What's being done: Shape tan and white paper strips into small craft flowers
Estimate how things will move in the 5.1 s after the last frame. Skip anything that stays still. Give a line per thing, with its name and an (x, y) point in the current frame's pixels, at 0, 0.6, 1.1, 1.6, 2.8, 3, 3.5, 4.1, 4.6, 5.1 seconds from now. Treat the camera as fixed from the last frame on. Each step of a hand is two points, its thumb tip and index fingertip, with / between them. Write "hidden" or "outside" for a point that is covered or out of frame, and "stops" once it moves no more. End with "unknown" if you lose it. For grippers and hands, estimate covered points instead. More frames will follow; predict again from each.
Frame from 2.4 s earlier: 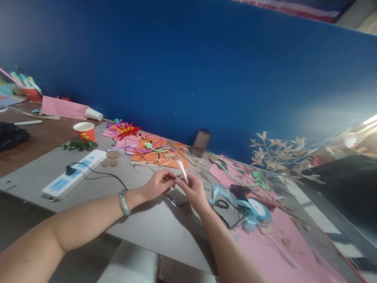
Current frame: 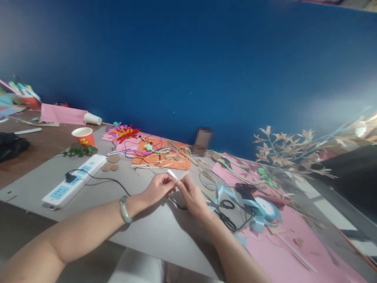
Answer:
white pen-like stick: (174, 178) (176, 179) (177, 179) (184, 176) (189, 176) (190, 177) (189, 176) (188, 178) stops
left hand: (179, 181)/(175, 186) (180, 183)/(177, 189) (181, 185)/(177, 189) (180, 185)/(175, 188) (180, 183)/(176, 187) (179, 182)/(177, 189) (180, 188)/(176, 189) (180, 189)/(177, 192) stops
right hand: (178, 181)/(181, 189) (178, 182)/(183, 190) (180, 180)/(184, 190) (187, 178)/(192, 190) (181, 182)/(182, 187) (181, 182)/(182, 187) (180, 183)/(182, 188) stops

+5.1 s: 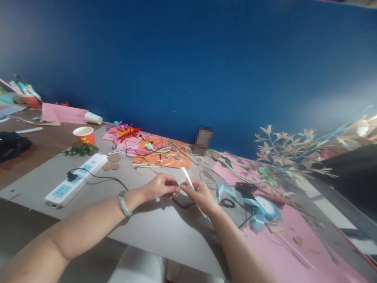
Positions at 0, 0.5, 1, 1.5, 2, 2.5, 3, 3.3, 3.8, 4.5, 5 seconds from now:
thin tan paper strips: (178, 188) (177, 189) (178, 188) (179, 188) (181, 180) (182, 181) (183, 180) (182, 181) (181, 182) (183, 180) (179, 182)
white pen-like stick: (188, 178) (188, 179) (189, 178) (194, 174) (177, 178) (176, 180) (176, 178) (176, 178) (187, 173) (176, 178) (185, 174)
right hand: (181, 185)/(182, 190) (181, 185)/(180, 189) (182, 184)/(182, 191) (186, 180)/(187, 184) (180, 179)/(180, 187) (179, 180)/(182, 190) (180, 180)/(182, 189) (180, 179)/(180, 188) (190, 175)/(193, 188) (179, 180)/(180, 189) (187, 176)/(189, 189)

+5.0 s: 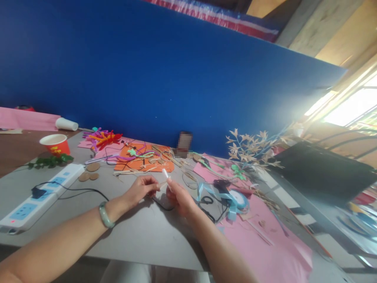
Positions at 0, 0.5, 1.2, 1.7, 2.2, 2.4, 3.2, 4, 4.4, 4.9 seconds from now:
white pen-like stick: (167, 176) (159, 180) (166, 177) (159, 180) (165, 177) (170, 174) (173, 173) (161, 182) (159, 182) (163, 178)
right hand: (169, 178)/(171, 190) (163, 182)/(164, 191) (168, 178)/(172, 191) (163, 182)/(165, 191) (168, 178)/(171, 191) (173, 175)/(176, 188) (176, 173)/(178, 186) (166, 179)/(165, 190) (162, 183)/(163, 191) (166, 179)/(169, 190)

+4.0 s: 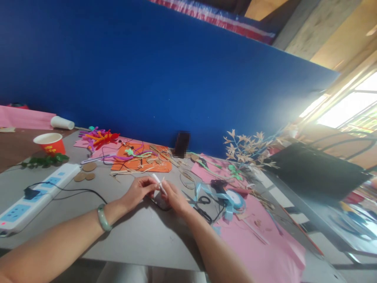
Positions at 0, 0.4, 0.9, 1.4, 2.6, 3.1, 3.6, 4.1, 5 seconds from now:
white pen-like stick: (158, 182) (157, 182) (161, 178) (162, 178) (158, 180) (171, 172) (161, 179) (158, 182) (171, 174)
right hand: (164, 179)/(162, 190) (160, 183)/(160, 191) (164, 179)/(166, 190) (164, 179)/(166, 189) (158, 184)/(160, 192) (171, 174)/(173, 188) (162, 180)/(165, 191) (159, 184)/(161, 191) (166, 180)/(168, 185)

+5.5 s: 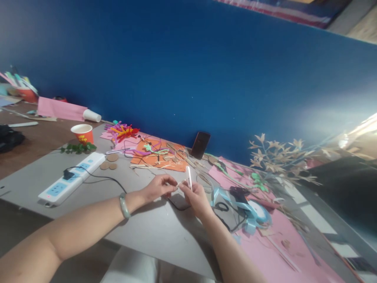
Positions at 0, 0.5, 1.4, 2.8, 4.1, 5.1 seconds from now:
white pen-like stick: (190, 178) (187, 180) (185, 181) (187, 180) (174, 179) (177, 181)

